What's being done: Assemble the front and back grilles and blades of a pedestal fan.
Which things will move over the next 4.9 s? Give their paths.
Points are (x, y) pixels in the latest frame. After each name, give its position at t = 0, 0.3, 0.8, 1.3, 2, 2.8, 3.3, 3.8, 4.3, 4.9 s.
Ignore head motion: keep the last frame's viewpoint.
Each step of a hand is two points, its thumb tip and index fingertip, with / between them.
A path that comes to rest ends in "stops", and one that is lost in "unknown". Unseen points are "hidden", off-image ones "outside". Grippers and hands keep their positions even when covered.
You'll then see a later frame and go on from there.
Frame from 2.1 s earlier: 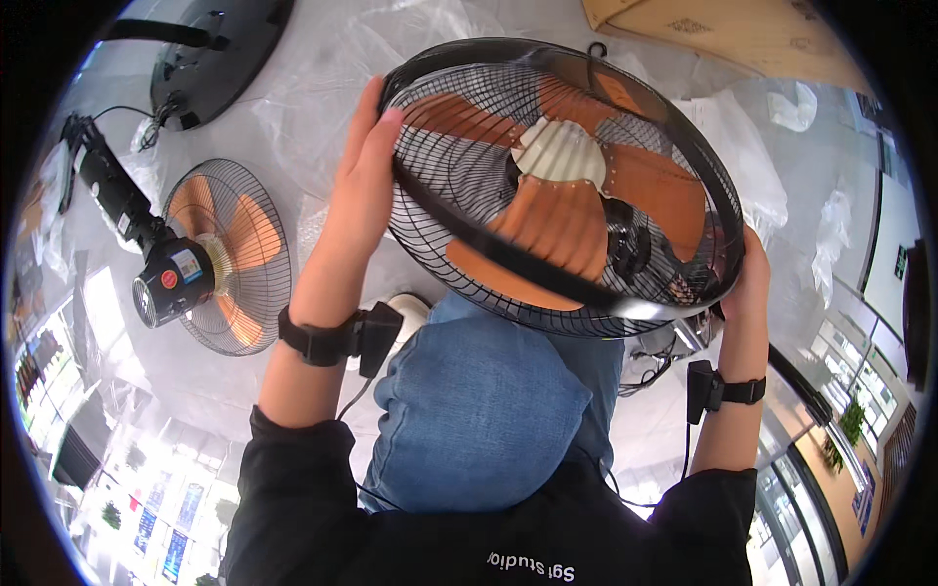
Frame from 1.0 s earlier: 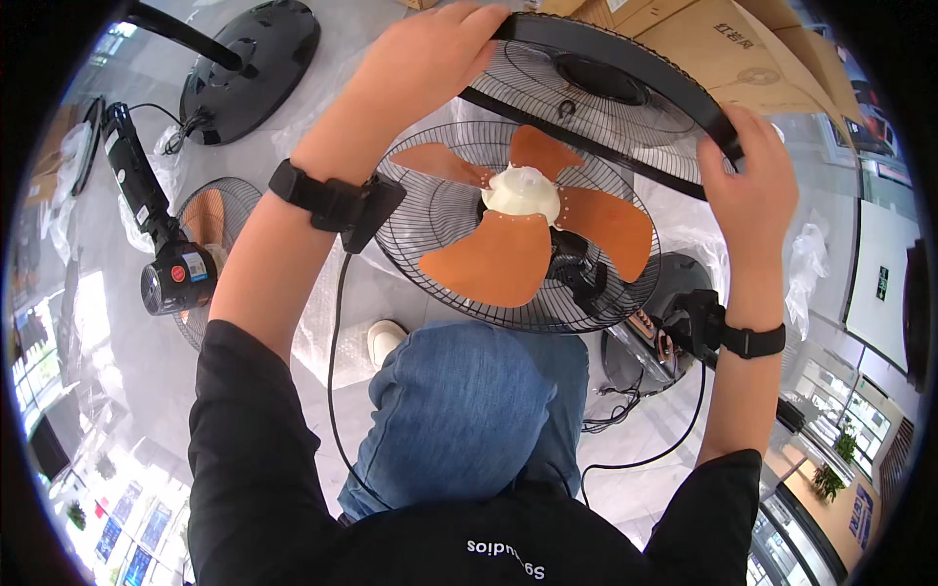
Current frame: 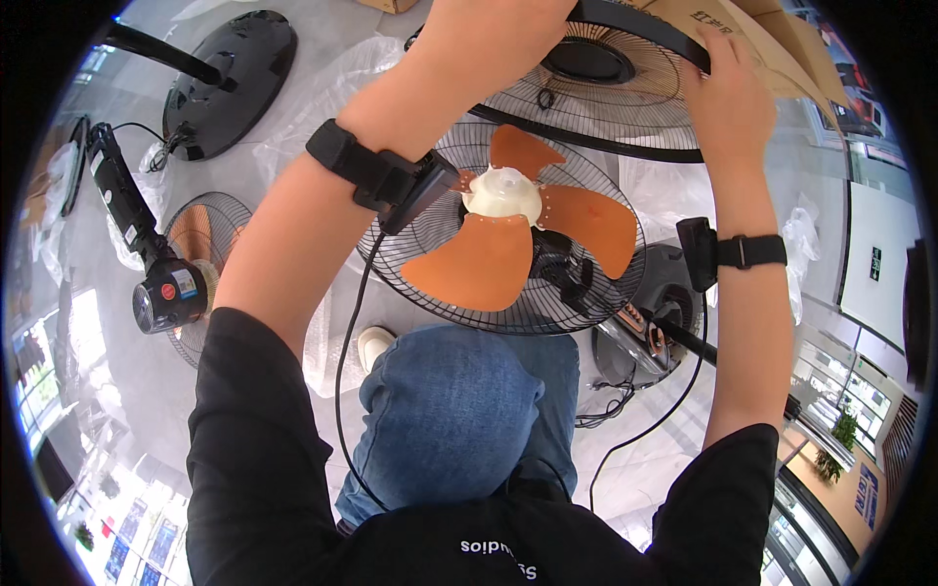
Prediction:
black wire front fan grille: (583, 73) (584, 68) (581, 60) (504, 34) (333, 27) (318, 101) (329, 133) stops
black plastic grille retaining ring: (583, 81) (581, 75) (551, 131) (528, 179) (505, 188) (467, 225) (478, 234) (470, 241) (445, 245) (445, 243)
left hand: (556, 21)/outside (573, 7)/outside outside outside (195, 74)/(202, 74) (258, 179)/(262, 181) (322, 176)/(307, 161) (413, 319)/(424, 298) (392, 337)/(412, 321) (397, 333)/(415, 312)
right hand: (691, 54)/(699, 34) (684, 50)/(682, 17) (653, 180)/(660, 147) (577, 253)/(598, 216) (571, 283)/(586, 248) (529, 334)/(533, 310) (526, 349)/(528, 324) (529, 355)/(522, 330) (541, 374)/(524, 348) (547, 365)/(522, 335)

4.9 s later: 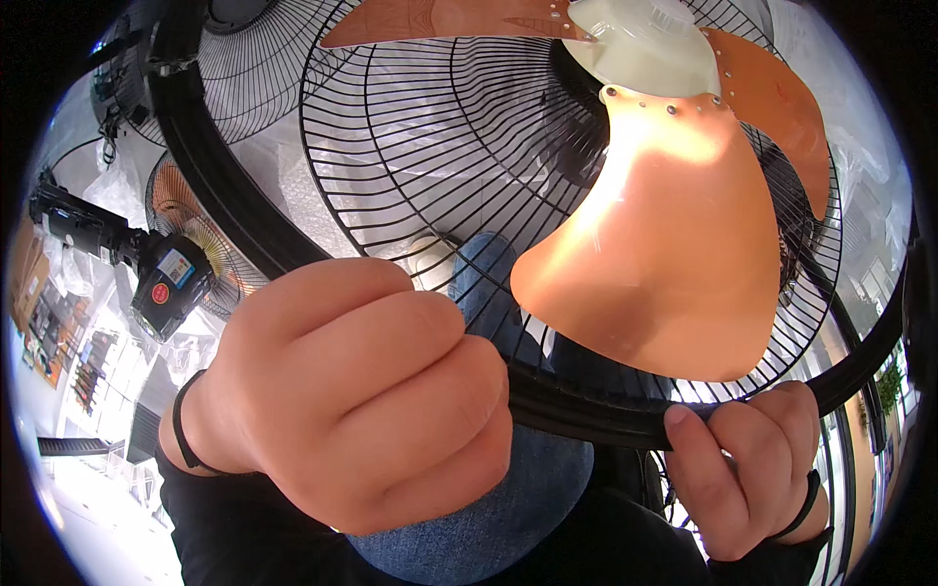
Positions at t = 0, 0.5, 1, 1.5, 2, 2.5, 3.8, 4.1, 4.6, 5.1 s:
black plastic grille retaining ring: (535, 161) (598, 159) (648, 193) (712, 214) (704, 184) (649, 149) (623, 153) (613, 153) (604, 150) (611, 130)
left hand: (454, 387)/(485, 376) (464, 373)/(498, 338) (454, 389)/(480, 335) (584, 407)/(636, 388) (637, 386)/(668, 367) (657, 409)/(679, 387) (661, 438)/(679, 421) (682, 437)/(702, 420) (661, 444)/(674, 425) (654, 422)/(675, 405)
right hand: (705, 432)/(689, 407) (688, 438)/(700, 400) (774, 400)/(789, 374) (739, 378)/(761, 374) (817, 301)/(826, 289) (862, 182)/(841, 158) (856, 162)/(842, 161) (849, 161)/(834, 160) (839, 137)/(826, 142) (799, 94)/(801, 95)

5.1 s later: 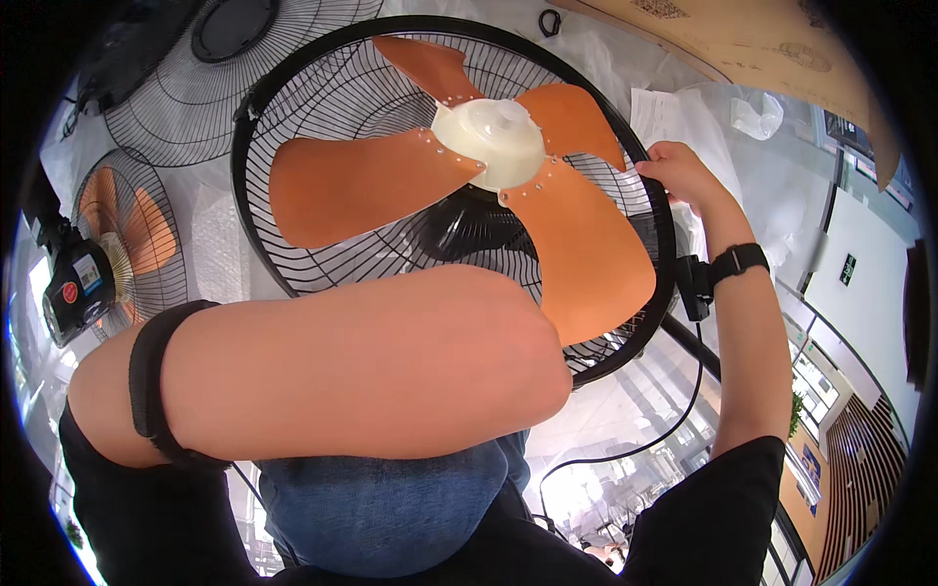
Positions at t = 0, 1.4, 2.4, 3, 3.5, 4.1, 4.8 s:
black plastic grille retaining ring: (454, 205) (452, 205) (444, 227) (447, 233) (438, 233) stops
left hand: (481, 401)/(492, 379) (331, 47)/(320, 68) (311, 73)/(305, 93) (338, 48)/(334, 73) (358, 36)/(349, 63) (367, 37)/(356, 68) (364, 39)/(357, 69)
right hand: (637, 167)/(641, 168) (625, 163)/(617, 147) (630, 203)/(627, 181) (638, 166)/(627, 164) (614, 117)/(607, 128) (603, 103)/(609, 117) (600, 96)/(589, 102)

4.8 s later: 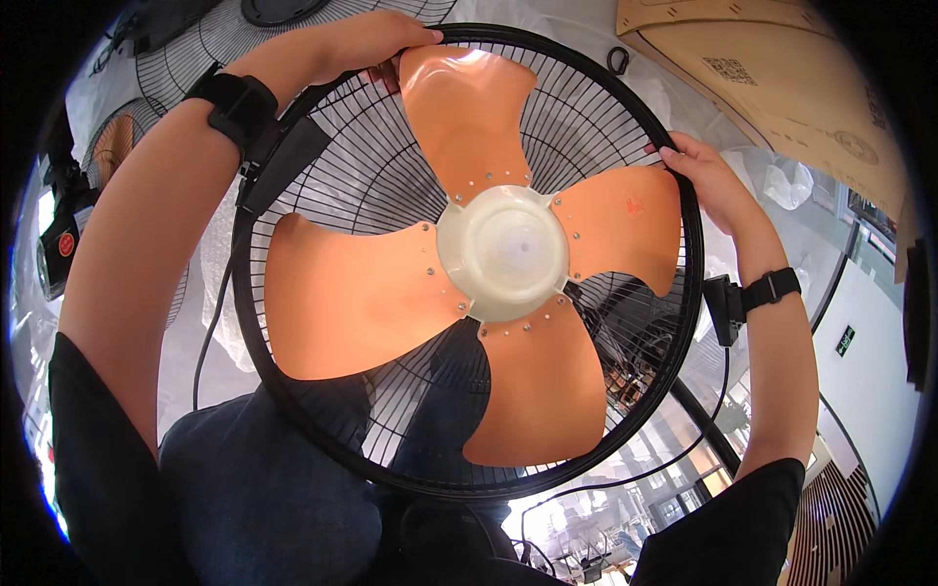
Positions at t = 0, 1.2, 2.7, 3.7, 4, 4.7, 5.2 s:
left hand: (436, 35)/(420, 65) (411, 54)/(411, 66) (430, 40)/(415, 61) (440, 44)/(424, 71) (436, 34)/(424, 72) (453, 35)/(440, 71) (445, 53)/(437, 70)
right hand: (660, 149)/(647, 151) (661, 154)/(662, 154) (651, 144)/(633, 149) (634, 119)/(624, 137) (644, 125)/(634, 144) (639, 122)/(618, 128) (662, 156)/(648, 159)

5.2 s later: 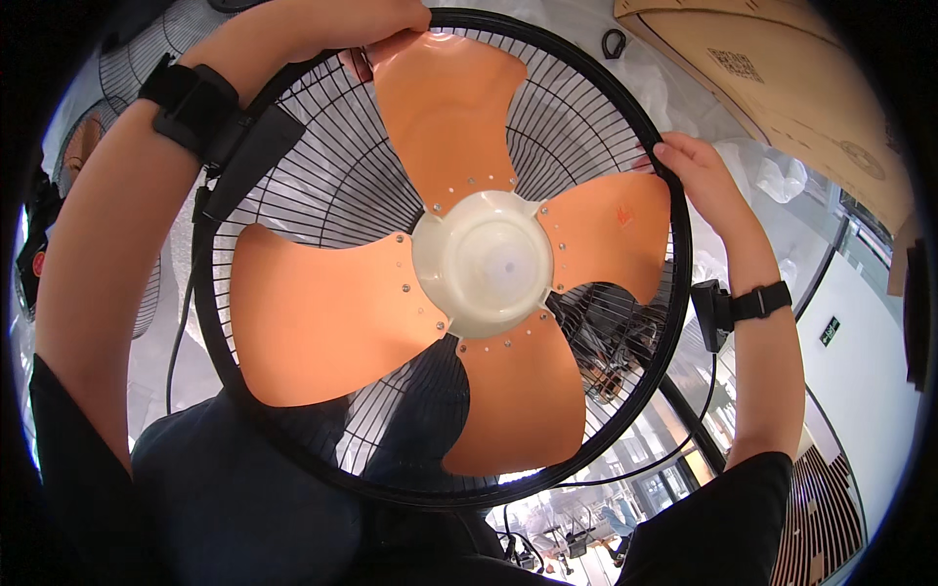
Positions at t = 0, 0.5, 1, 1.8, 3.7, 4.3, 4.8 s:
black plastic grille retaining ring: (443, 259) (450, 265) (443, 271) (444, 280) (470, 332) (430, 282) (429, 266)
left hand: (419, 34)/(410, 51) (400, 35)/(390, 48) (400, 23)/(393, 40) (396, 24)/(394, 39) unknown
right hand: (656, 150)/(640, 151) (675, 214)/(682, 230) (681, 210)/(655, 213) (672, 297)/(647, 283) (659, 332)/(649, 341) (659, 322)/(649, 317) (669, 335)/(666, 322)

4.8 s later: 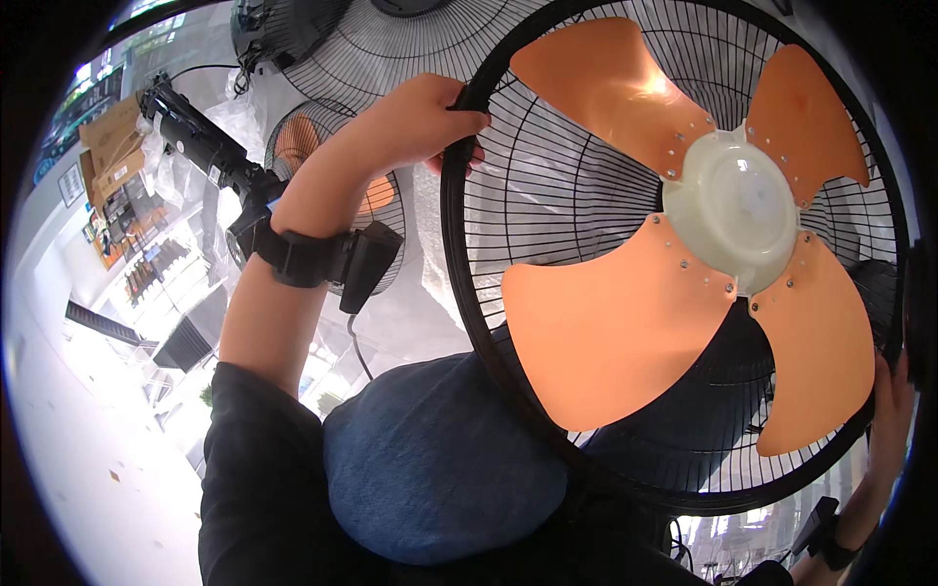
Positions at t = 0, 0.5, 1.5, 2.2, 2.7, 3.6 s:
black wire front fan grille: (403, 22) (403, 22) (403, 22) (403, 22) outside hidden
black plastic grille retaining ring: (677, 249) (677, 251) (703, 240) (731, 226) (753, 237) (753, 237)
left hand: (491, 126)/(481, 129) (488, 128)/(478, 133) (497, 50)/(511, 90) (388, 118)/(405, 127) (340, 102)/(342, 84) (222, 161)/(202, 107)
right hand: (882, 364)/(881, 348) (879, 374)/(883, 354) (903, 295)/(895, 283) (906, 288)/(893, 301) unknown

